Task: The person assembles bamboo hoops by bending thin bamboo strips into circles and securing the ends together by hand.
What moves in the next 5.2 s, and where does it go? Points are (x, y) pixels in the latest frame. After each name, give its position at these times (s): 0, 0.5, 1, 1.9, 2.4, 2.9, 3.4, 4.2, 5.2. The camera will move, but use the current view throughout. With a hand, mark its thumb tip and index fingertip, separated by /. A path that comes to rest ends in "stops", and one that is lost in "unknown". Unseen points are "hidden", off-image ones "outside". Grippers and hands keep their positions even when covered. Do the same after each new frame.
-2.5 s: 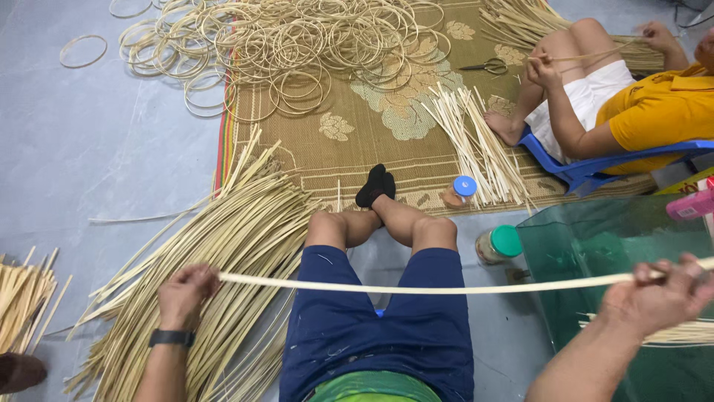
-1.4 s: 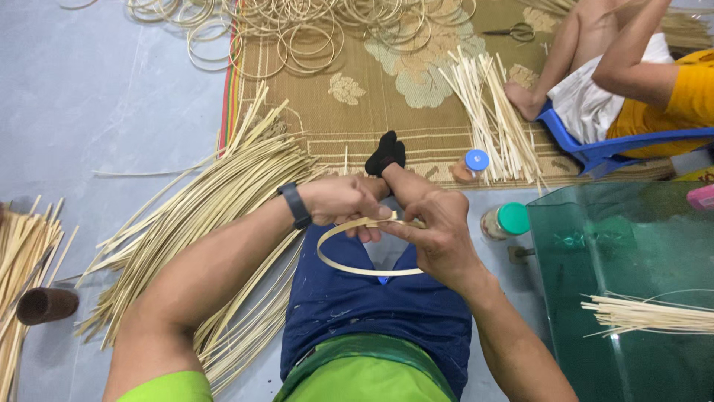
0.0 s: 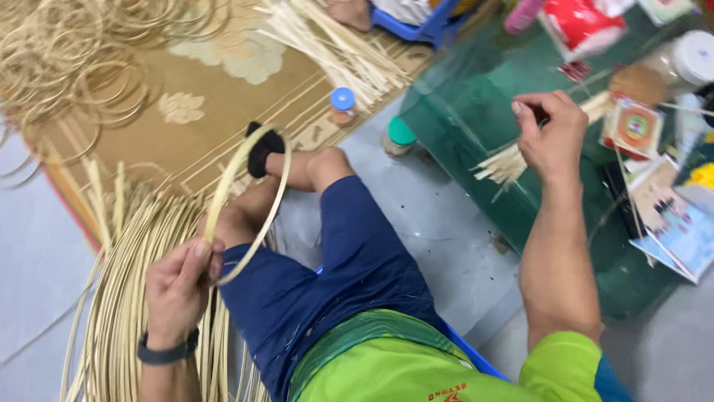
flat bamboo hoop strip: (261, 130) (284, 153) (307, 140) (311, 167) (284, 178) (267, 177) (266, 194) (379, 209) (257, 181)
thin bamboo binding strip: hidden hidden (419, 189) (417, 193) (251, 226) (144, 149) (295, 210) (309, 258) (276, 320)
left hand: (204, 247)/(223, 249) (231, 258)/(246, 255) (291, 230)/(300, 223) (289, 242)/(300, 242) (267, 252)/(275, 244) (240, 249)/(258, 249) (251, 266)/(257, 256) (320, 281)/(329, 276) (241, 263)/(251, 252)
right hand: (518, 105)/(517, 100) (480, 173)/(469, 171) (311, 220)/(310, 218) (316, 233)/(312, 229) (294, 232)/(290, 218) (298, 244)/(301, 246) (261, 262)/(259, 260) (268, 212)/(263, 219) (292, 263)/(290, 264)

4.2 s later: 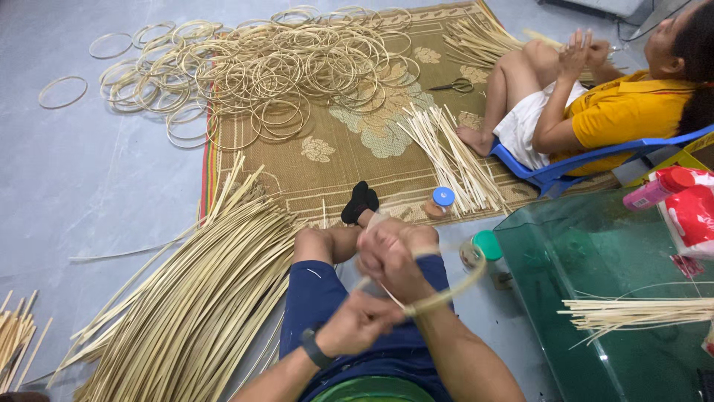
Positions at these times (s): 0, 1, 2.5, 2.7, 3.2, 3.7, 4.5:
flat bamboo hoop strip: (469, 279) (383, 215) (439, 337) (445, 349) (306, 323) (325, 323) (265, 318)
thin bamboo binding strip: (388, 293) (344, 324) (348, 265) (345, 239) (347, 279) (373, 300) (404, 312)
left hand: (393, 313)/(401, 314) (338, 267)/(348, 263) (327, 288)/(330, 288) (344, 292)/(346, 286) (334, 275)/(339, 279) (339, 274)/(346, 274) (342, 274)/(348, 275)
right hand: (378, 240)/(369, 244) (379, 285)/(378, 285) (334, 284)/(337, 285) (343, 260)/(344, 257) (346, 280)/(346, 270) (355, 277)/(348, 269) (361, 296)/(355, 291)

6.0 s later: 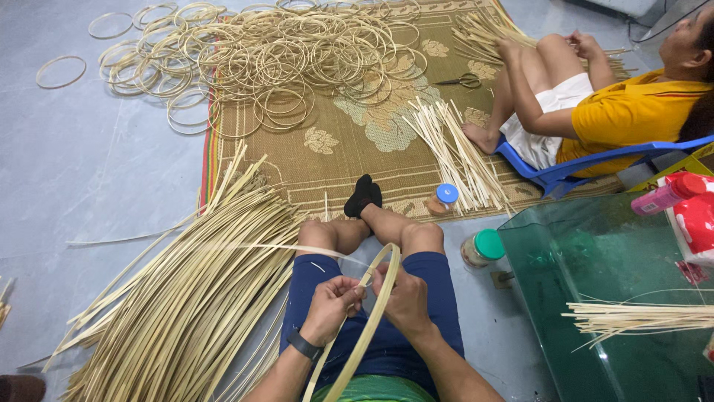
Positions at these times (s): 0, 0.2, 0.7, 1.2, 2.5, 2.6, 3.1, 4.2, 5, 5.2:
flat bamboo hoop strip: (364, 341) (357, 346) (383, 341) (427, 246) (475, 269) (527, 307) (394, 362) (405, 380) (383, 374) (382, 353)
thin bamboo binding strip: (284, 247) (279, 233) (274, 228) (421, 329) (385, 304) (409, 262) (399, 289) hidden (495, 291) (486, 288)
left hand: (360, 288)/(362, 288) (360, 279)/(354, 293) (352, 265)/(348, 278) (364, 259)/(365, 251) (392, 270)/(390, 277) (416, 305)/(410, 308) (357, 247)/(364, 256) (354, 234)/(362, 270) (330, 254)/(328, 278) (308, 245)/(317, 266)
right hand: (377, 272)/(381, 266) (370, 290)/(368, 281) (379, 283)/(378, 276) (378, 261)/(367, 275) (390, 195)/(394, 218) (426, 165)/(421, 192) (400, 262)/(397, 248) (365, 265)/(380, 257) (411, 245)/(419, 257) (454, 241)/(433, 253)

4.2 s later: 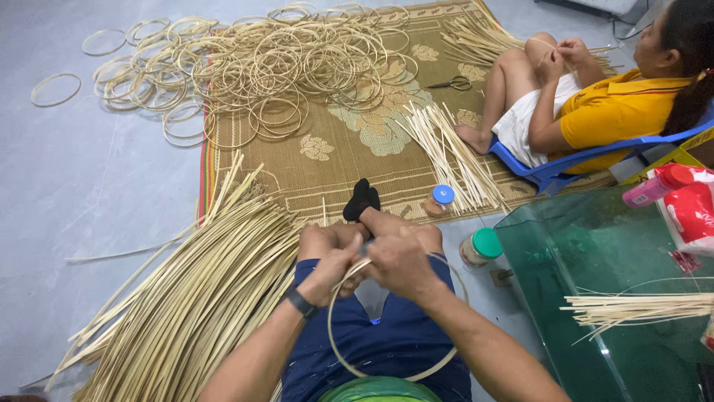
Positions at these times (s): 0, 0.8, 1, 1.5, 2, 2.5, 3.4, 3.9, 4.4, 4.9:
flat bamboo hoop strip: (407, 377) (386, 373) (384, 353) (378, 312) (377, 320) (377, 277) hidden hidden hidden hidden
thin bamboo binding strip: hidden (493, 287) (484, 284) (462, 278) (438, 271) (438, 277) (434, 272) (433, 280) (472, 284) (518, 290)
flat bamboo hoop strip: hidden hidden hidden hidden hidden hidden hidden hidden (291, 249) (457, 255)
left hand: (352, 236)/(361, 271) (329, 256)/(328, 280) (308, 248)/(316, 268) (311, 214)/(316, 234) (329, 190)/(328, 209) (303, 192)/(316, 207) (289, 270)/(272, 258) (239, 288)/(227, 279) (276, 261)/(280, 257) (258, 294)/(259, 296)
right hand: (364, 266)/(379, 257) (409, 244)/(417, 256) (451, 239)/(431, 252) (458, 222)/(436, 232) (439, 190)/(447, 218) (456, 192)/(445, 206) (434, 280)/(443, 283) (433, 287)/(443, 291) (437, 269)/(439, 274) (605, 238)/(646, 237)

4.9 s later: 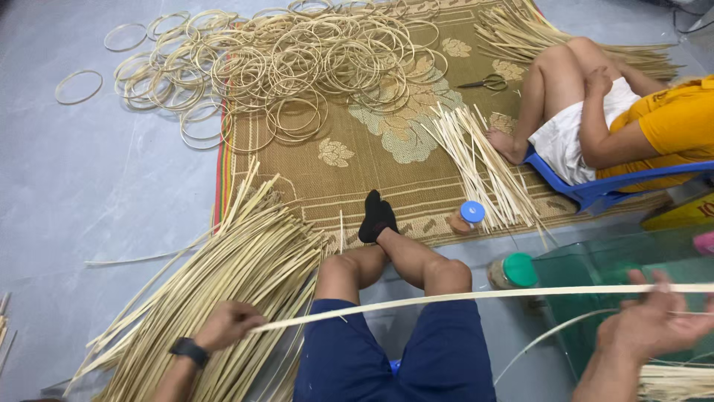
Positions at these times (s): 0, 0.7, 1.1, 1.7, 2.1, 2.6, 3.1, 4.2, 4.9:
thin bamboo binding strip: (547, 333) (412, 285) (393, 291) (428, 284) (428, 259) (417, 262) (407, 260) (391, 272) (448, 272)
flat bamboo hoop strip: (480, 295) (385, 317) (383, 310) (379, 300) (377, 301) (434, 203) (466, 254) (413, 245) (478, 266)
left hand: (262, 320)/(264, 321) (367, 234)/(379, 235) (400, 251)/(388, 264) (401, 271)/(391, 286) (403, 271)/(391, 285) (387, 250)/(393, 252) (414, 283)/(420, 289) (398, 297)/(397, 296) (414, 324)/(417, 333)
right hand: (657, 288)/(709, 291) (425, 261)/(406, 250) (414, 265)/(396, 261) (411, 280)/(416, 257) (423, 275)/(435, 252) (427, 267)/(428, 266) (408, 254)/(411, 252) (408, 290)/(419, 296) (436, 273)/(436, 286)

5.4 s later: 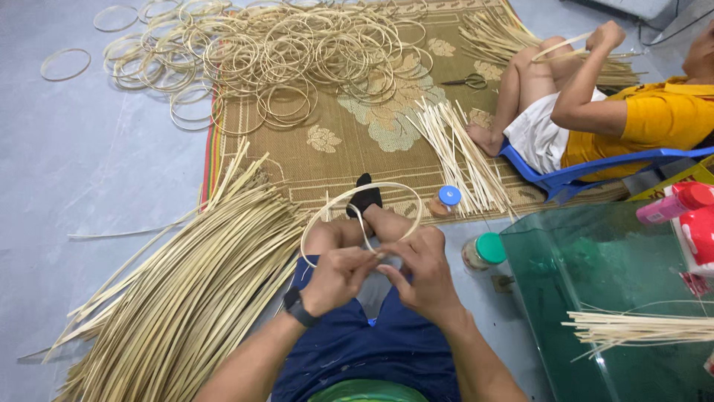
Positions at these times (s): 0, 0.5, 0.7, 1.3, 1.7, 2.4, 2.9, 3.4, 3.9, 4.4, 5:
thin bamboo binding strip: (360, 221) (245, 276) (336, 306) (441, 228) (325, 320) (333, 294) (386, 238) (351, 237) (362, 261) (314, 219) (319, 229)
flat bamboo hoop strip: (368, 186) (381, 195) (380, 194) (385, 227) (398, 168) (393, 182) (416, 209) (455, 357) (295, 318) (375, 362) (322, 325)
left hand: (373, 263)/(379, 256) (373, 261)/(379, 255) (370, 265)/(382, 255) (383, 291)/(393, 289) (357, 242)/(367, 241) (369, 269)/(378, 262) (328, 264)/(324, 251) (357, 283)/(360, 276) (351, 263)/(352, 266) (357, 267)/(360, 269) (362, 272)/(366, 273)
right hand: (383, 269)/(385, 257) (383, 264)/(374, 249) (381, 278)/(372, 271) (383, 251)/(376, 251) (374, 284)/(372, 283) (374, 270)/(370, 263) (331, 259)/(325, 262) (354, 255)/(362, 256) (364, 265)/(364, 259) (363, 268)/(366, 251) (372, 266)/(372, 266)

